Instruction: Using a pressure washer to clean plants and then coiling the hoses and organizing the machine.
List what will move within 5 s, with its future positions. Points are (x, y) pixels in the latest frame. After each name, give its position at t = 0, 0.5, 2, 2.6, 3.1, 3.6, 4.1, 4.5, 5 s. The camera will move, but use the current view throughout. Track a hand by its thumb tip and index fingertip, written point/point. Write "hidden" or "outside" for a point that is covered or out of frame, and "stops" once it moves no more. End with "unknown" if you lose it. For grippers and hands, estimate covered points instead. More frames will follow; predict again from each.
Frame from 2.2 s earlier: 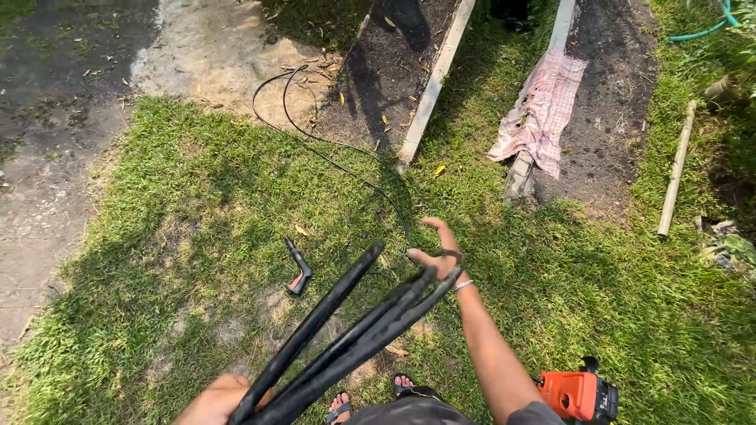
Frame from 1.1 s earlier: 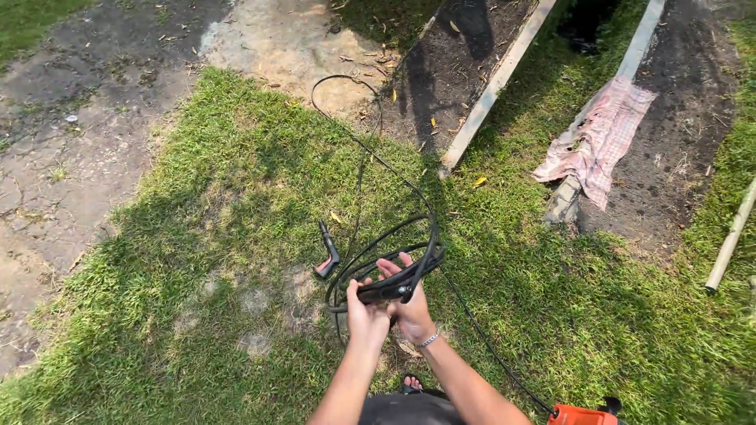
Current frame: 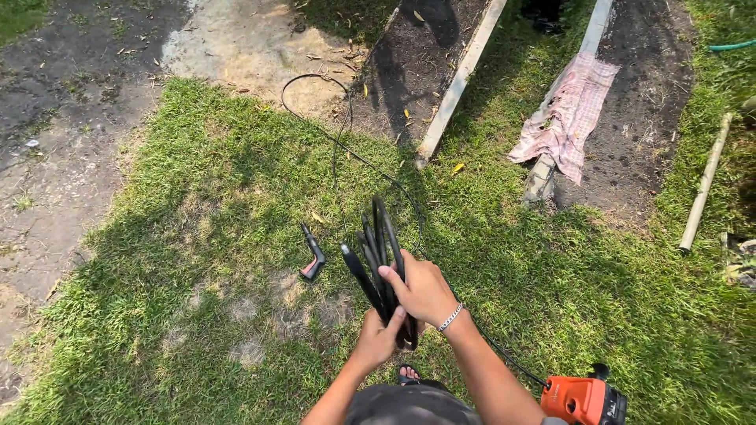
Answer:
black pressure washer hose: (384, 274) (357, 287) (335, 311) (343, 290) (371, 280) (367, 292) (375, 284) (295, 208) (343, 248)
left hand: (406, 310)/(409, 312) (358, 274)/(377, 281) (343, 325)/(321, 327) (360, 292)/(359, 278) (374, 267)/(387, 274) (373, 312)/(377, 314) (367, 328)/(364, 321) (239, 251)/(252, 239) (318, 239)/(326, 238)
right hand: (382, 270)/(395, 267) (380, 332)/(388, 291) (416, 185)/(402, 169) (360, 308)/(369, 264) (374, 312)/(386, 289) (442, 196)/(441, 208) (415, 204)/(428, 207) (406, 257)/(395, 279) (393, 246)/(377, 243)

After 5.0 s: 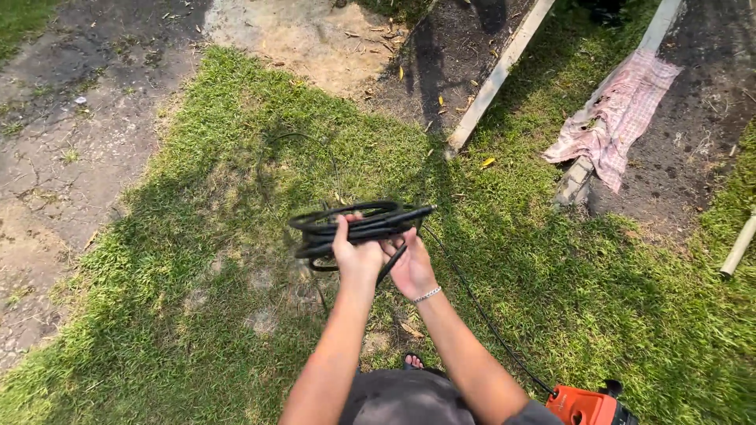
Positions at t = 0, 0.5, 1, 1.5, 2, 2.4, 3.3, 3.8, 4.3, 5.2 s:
black pressure washer hose: (360, 231) (395, 232) (387, 245) (378, 253) (273, 212) (263, 291) (363, 262) (377, 276) (366, 284) (203, 243)
left hand: (337, 220)/(345, 219) (376, 292)/(384, 295) (418, 259)/(421, 261) (379, 228)/(379, 233) (203, 258)/(236, 240) (207, 361)/(216, 346) (347, 308)/(345, 296) (370, 250)/(354, 236) (369, 257)/(374, 266) (83, 259)/(120, 261)
right hand: (412, 235)/(395, 230) (398, 231)/(415, 219) (412, 237)/(415, 238) (392, 329)/(423, 278) (350, 319)/(343, 328) (407, 248)/(395, 255) (392, 286)/(374, 262) (384, 288)/(394, 257) (415, 289)/(415, 275) (426, 267)/(438, 285)

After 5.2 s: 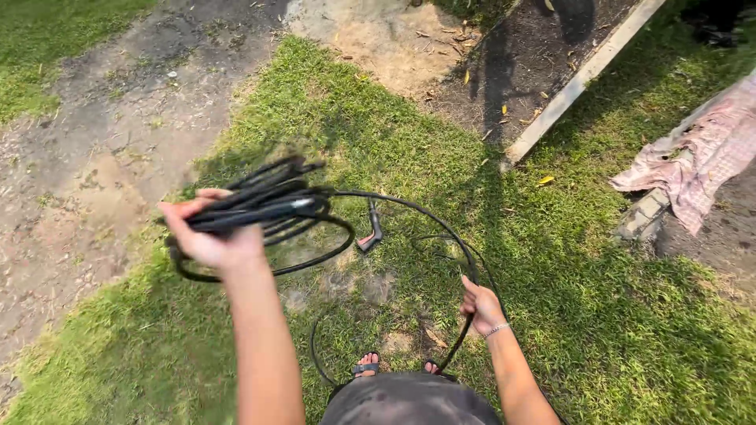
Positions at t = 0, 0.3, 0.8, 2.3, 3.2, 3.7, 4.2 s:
black pressure washer hose: (257, 215) (375, 240) (448, 245) (433, 205) (372, 177) (409, 299) (401, 302)
left hand: (159, 212)/(188, 219) (378, 215)/(379, 215) (419, 262)/(447, 267) (458, 222)/(454, 208) (327, 263)/(337, 233) (401, 309)/(403, 302) (408, 313)/(428, 294)
right hand: (463, 276)/(473, 297) (451, 251)/(422, 247) (472, 236)/(484, 231) (432, 316)/(413, 335) (618, 341)/(615, 336) (528, 211)/(519, 189) (429, 311)/(423, 276)

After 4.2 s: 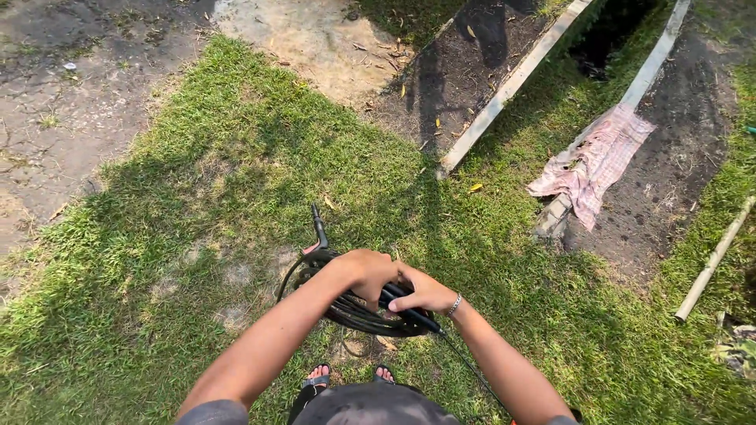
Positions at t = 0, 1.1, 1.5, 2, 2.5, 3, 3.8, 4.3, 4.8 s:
black pressure washer hose: (360, 301) (365, 291) (278, 281) (329, 230) (394, 261) (428, 243) (371, 200) (343, 245) (372, 305)
left hand: (368, 311)/(386, 291) (355, 292)/(361, 283) (235, 286)/(257, 261) (279, 208)/(284, 212) (379, 258)/(392, 255) (441, 316)/(425, 261) (336, 173)/(344, 174) (313, 265)/(326, 248) (354, 342)/(360, 336)
right hand: (389, 307)/(380, 274) (423, 278)/(429, 244) (384, 254)/(389, 264) (401, 254)/(397, 269) (409, 244)/(413, 244) (423, 266)/(436, 250) (406, 351)/(406, 363) (502, 277)/(498, 268) (454, 242)/(461, 209)

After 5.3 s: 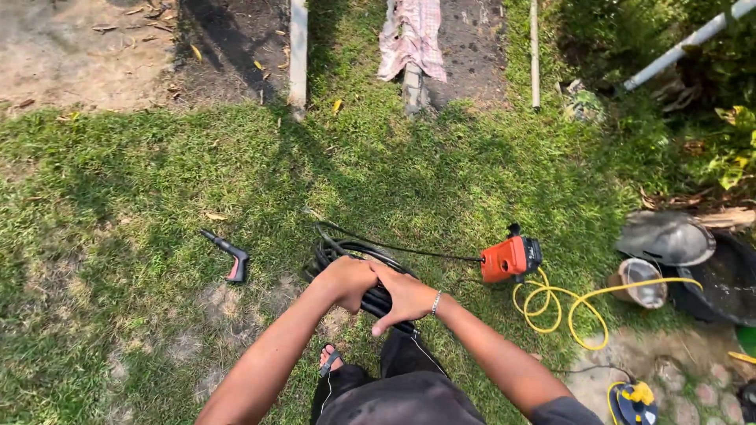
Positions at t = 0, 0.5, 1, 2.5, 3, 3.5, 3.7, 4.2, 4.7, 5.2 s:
black pressure washer hose: (366, 277) (438, 261) (501, 253) (377, 244) (418, 246) (420, 244) (420, 246) (424, 264) (408, 244) (421, 243)
left hand: (350, 310)/(362, 292) (429, 282)/(407, 251) (478, 243)/(480, 237) unknown
right hand: (375, 330)/(364, 262) (447, 297)/(448, 248) (517, 277)/(504, 251) (490, 263)/(486, 258) (496, 228)/(492, 231) (509, 208)/(504, 205) (472, 199)/(465, 192) (513, 198)/(510, 199) (429, 267)/(428, 256) (448, 257)/(447, 251)

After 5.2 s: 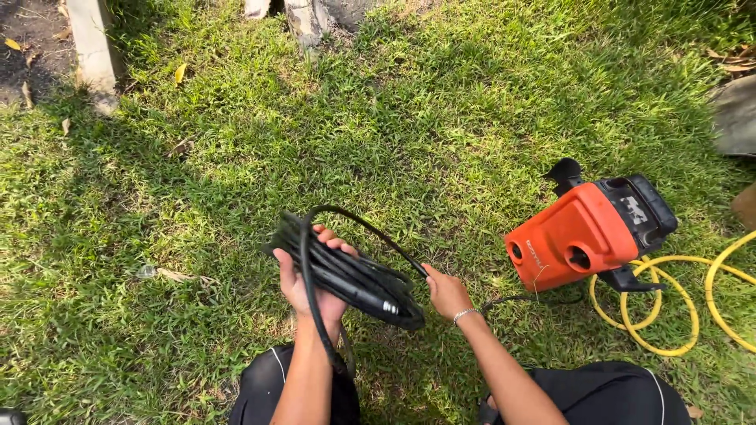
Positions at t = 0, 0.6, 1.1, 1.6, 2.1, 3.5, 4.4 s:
black pressure washer hose: (348, 277) (360, 278) (415, 273) (593, 274) (704, 282) (580, 285) (590, 281)
left hand: (268, 248)/(312, 230) (279, 239)/(301, 227) (447, 250)/(437, 236) (588, 382)/(588, 324) (637, 324)/(592, 221) (544, 306)/(525, 279) (509, 332)/(491, 288)
right hand: (429, 279)/(423, 264) (401, 324)/(396, 310) (458, 314)/(498, 235) (663, 319)/(647, 258) outside/(753, 247) (592, 292)/(621, 291) (505, 376)/(516, 354)

